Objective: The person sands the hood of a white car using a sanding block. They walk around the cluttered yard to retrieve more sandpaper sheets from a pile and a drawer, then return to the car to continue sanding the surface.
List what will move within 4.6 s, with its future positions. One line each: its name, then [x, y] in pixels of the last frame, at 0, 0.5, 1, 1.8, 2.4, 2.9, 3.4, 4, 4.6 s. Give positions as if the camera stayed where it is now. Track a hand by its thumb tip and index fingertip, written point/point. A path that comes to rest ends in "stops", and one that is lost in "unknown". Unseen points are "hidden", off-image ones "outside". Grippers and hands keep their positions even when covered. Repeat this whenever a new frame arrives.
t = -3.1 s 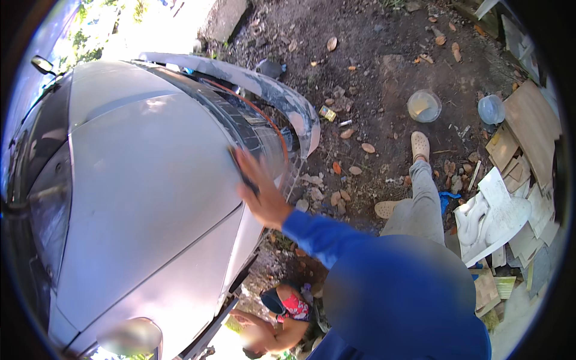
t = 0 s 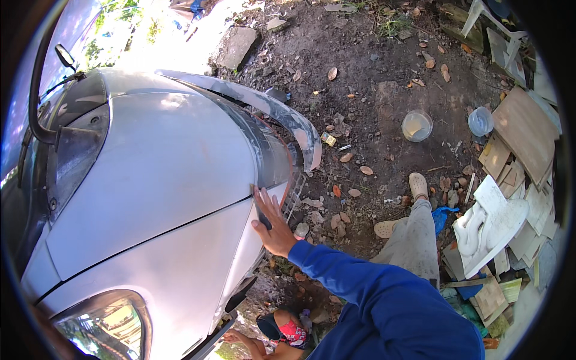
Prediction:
dark sanding block: [264, 217] [264, 187] [386, 142] [409, 123] [424, 111] [390, 97] [260, 189] hidden hidden
right hand: [252, 220]/[258, 189] [252, 205]/[260, 174] [389, 154]/[385, 153] [415, 132]/[415, 133] [427, 106]/[422, 106] [395, 79]/[393, 82] [269, 81]/[254, 78] [91, 254]/[66, 266] [104, 249]/[68, 267]

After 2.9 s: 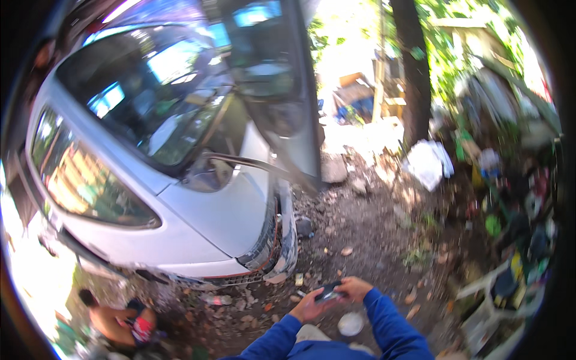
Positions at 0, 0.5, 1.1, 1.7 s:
dark sanding block: [328, 292] [241, 262] hidden hidden
left hand: [325, 289]/[338, 290] [247, 262]/[234, 261] [224, 238]/[216, 250] [223, 240]/[225, 247]
right hand: [339, 288]/[338, 288] [290, 237]/[289, 228] [180, 208]/[165, 192] [184, 211]/[164, 193]

